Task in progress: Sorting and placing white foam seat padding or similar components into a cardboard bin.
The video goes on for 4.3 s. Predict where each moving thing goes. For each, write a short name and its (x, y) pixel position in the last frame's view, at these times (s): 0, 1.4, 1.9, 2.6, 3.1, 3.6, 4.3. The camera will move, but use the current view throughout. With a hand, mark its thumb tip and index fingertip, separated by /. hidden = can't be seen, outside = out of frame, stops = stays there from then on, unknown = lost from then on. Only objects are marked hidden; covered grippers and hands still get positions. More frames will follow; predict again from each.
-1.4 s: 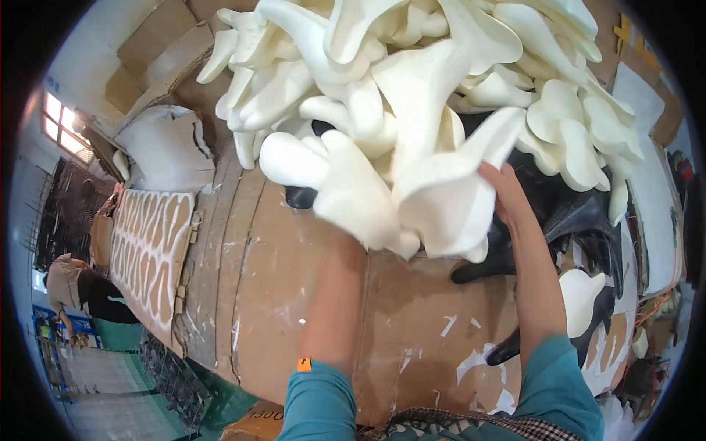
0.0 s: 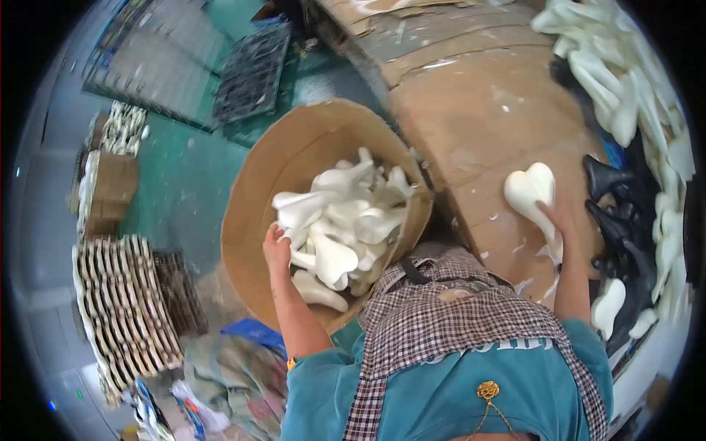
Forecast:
white foam saddle pad: (533, 198) (619, 187) (619, 202) stops
bunch of white foam saddle pads: (667, 242) (667, 242) (662, 246) (661, 222) (300, 183) (353, 236) hidden
white foam saddle pad: hidden (666, 317) (666, 317) (666, 317) (666, 317) (666, 317) (606, 367)
left hand: (286, 240)/(278, 227) (629, 175)/(623, 173) (653, 194)/(649, 185) (631, 168)/(624, 151) (200, 246)/(199, 225) (336, 148)/(329, 135) (585, 283)/(584, 271)
right hand: (538, 202)/(552, 182) (657, 300)/(654, 310) (667, 288)/(667, 290) (674, 260)/(687, 254) (382, 228)/(379, 168) (594, 291)/(603, 284) (579, 386)/(586, 389)

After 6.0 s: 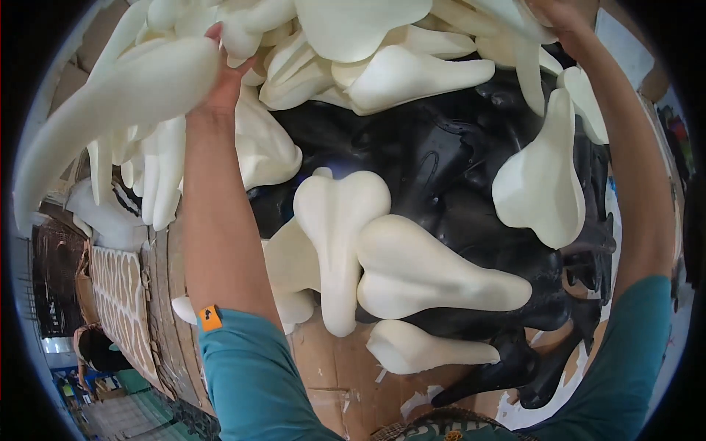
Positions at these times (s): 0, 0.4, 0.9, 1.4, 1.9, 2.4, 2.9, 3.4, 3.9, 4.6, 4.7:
bunch of white foam saddle pads: (359, 28) (379, 16) outside outside outside outside outside outside outside hidden hidden
bunch of white foam saddle pads: hidden hidden hidden hidden (433, 356) (433, 356) (433, 356) (433, 356) (396, 387) (225, 329) (220, 325)
left hand: (183, 43)/(221, 23) (283, 18)/outside (145, 107)/(114, 96) outside outside outside outside (303, 426)/(305, 422) (386, 380)/(398, 362) (210, 353)/(214, 331) (207, 346)/(212, 324)
right hand: outside (493, 2)/outside unknown

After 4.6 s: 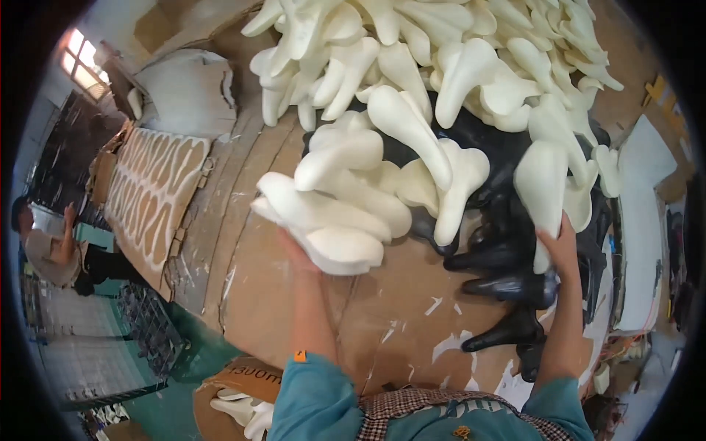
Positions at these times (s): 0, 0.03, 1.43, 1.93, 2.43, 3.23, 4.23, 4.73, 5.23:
bunch of white foam saddle pads: (331, 215) (328, 210) (573, 357) outside outside outside hidden hidden hidden
bunch of white foam saddle pads: (331, 61) (331, 61) (331, 61) (331, 61) (331, 61) (331, 61) (324, 79) (333, 106) (344, 106)
left hand: (293, 238)/(304, 221) (295, 230)/(307, 213) (530, 435)/(538, 373) outside outside (285, 375)/(270, 353) (254, 78)/(259, 85) (243, 95)/(257, 98) (273, 96)/(283, 99)
right hand: (530, 230)/(538, 207) (533, 222)/(540, 205) (496, 385)/(515, 351) outside/(451, 428) outside (530, 308)/(528, 297) (382, 79)/(379, 83) (373, 87)/(375, 77) (361, 68)/(366, 57)

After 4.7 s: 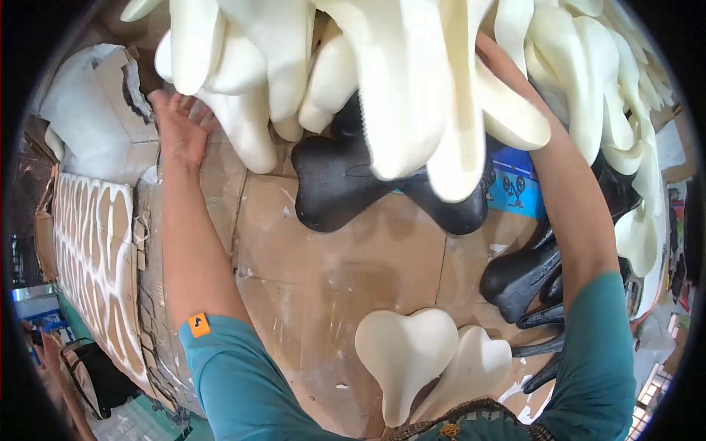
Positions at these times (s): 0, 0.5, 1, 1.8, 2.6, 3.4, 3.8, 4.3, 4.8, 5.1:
bunch of white foam saddle pads: (347, 77) (373, 77) (539, 159) outside outside outside outside hidden hidden hidden
bunch of white foam saddle pads: hidden hidden hidden hidden hidden hidden (575, 90) (575, 90) (519, 73) (529, 102)
left hand: (166, 86)/(197, 82) (225, 75)/(246, 74) (298, 310)/(192, 208) outside outside outside outside (354, 189)/(321, 168) outside outside
right hand: (464, 53)/(444, 29) (427, 8)/outside (672, 214)/(624, 35) outside outside (439, 429)/(430, 417) (524, 377)/(520, 364) (661, 218)/(658, 202) (570, 28)/(581, 11) (562, 36)/(569, 24)

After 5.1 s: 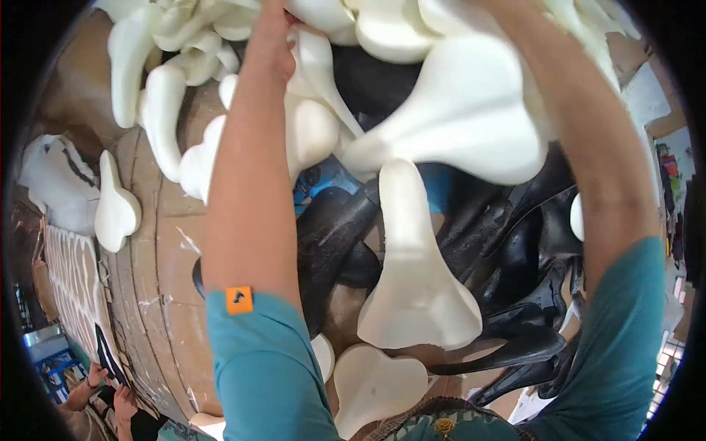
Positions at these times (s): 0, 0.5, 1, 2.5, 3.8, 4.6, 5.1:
bunch of white foam saddle pads: (408, 72) (337, 58) (352, 416) outside hidden hidden hidden
bunch of white foam saddle pads: hidden (607, 230) (607, 230) (607, 230) (607, 230) (630, 339) outside
left hand: outside (167, 142)/(209, 78) outside outside (448, 382)/(408, 340) (628, 314)/(627, 302) unknown
right hand: outside (534, 71)/(556, 19) outside/(507, 440) outside (624, 240)/(631, 224) (623, 351)/(659, 298) outside

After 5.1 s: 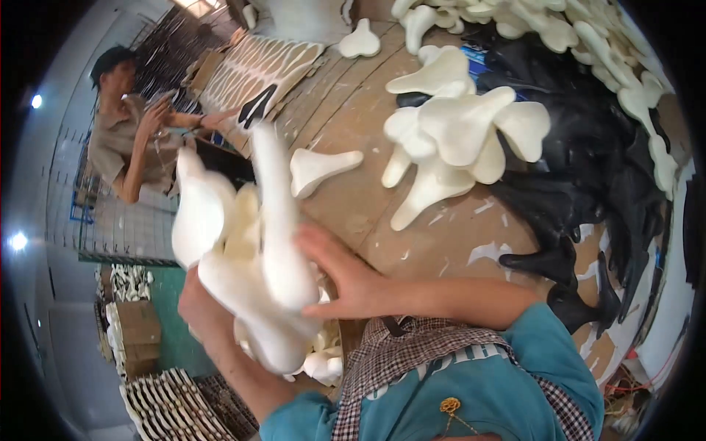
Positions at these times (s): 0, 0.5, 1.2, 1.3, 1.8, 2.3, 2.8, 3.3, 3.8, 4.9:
bunch of white foam saddle pads: (248, 248) (262, 300) hidden hidden hidden hidden hidden hidden hidden hidden
bunch of white foam saddle pads: (461, 143) (461, 143) (451, 143) (457, 146) (455, 156) (493, 150) (487, 150) (350, 192) (274, 325) (273, 308)
white foam saddle pad: hidden hidden hidden hidden hidden hidden hidden hidden (416, 111) (475, 85)
left hand: (228, 274)/(214, 260) (310, 235)/(307, 225) (370, 156)/(375, 157) (375, 155)/(380, 156) (391, 176)/(394, 178) (422, 173)/(441, 173) (464, 170)/(485, 176) (331, 258)/(341, 247) (268, 399)/(253, 392) (256, 297)/(247, 293)
right hand: (310, 308)/(299, 239) (489, 147)/(491, 137) (648, 145)/(651, 134) (655, 141)/(655, 130) (638, 122)/(638, 115) (582, 127)/(567, 118) (509, 159)/(512, 146) (393, 234)/(396, 197) (313, 248)/(313, 221) (488, 87)/(489, 69)

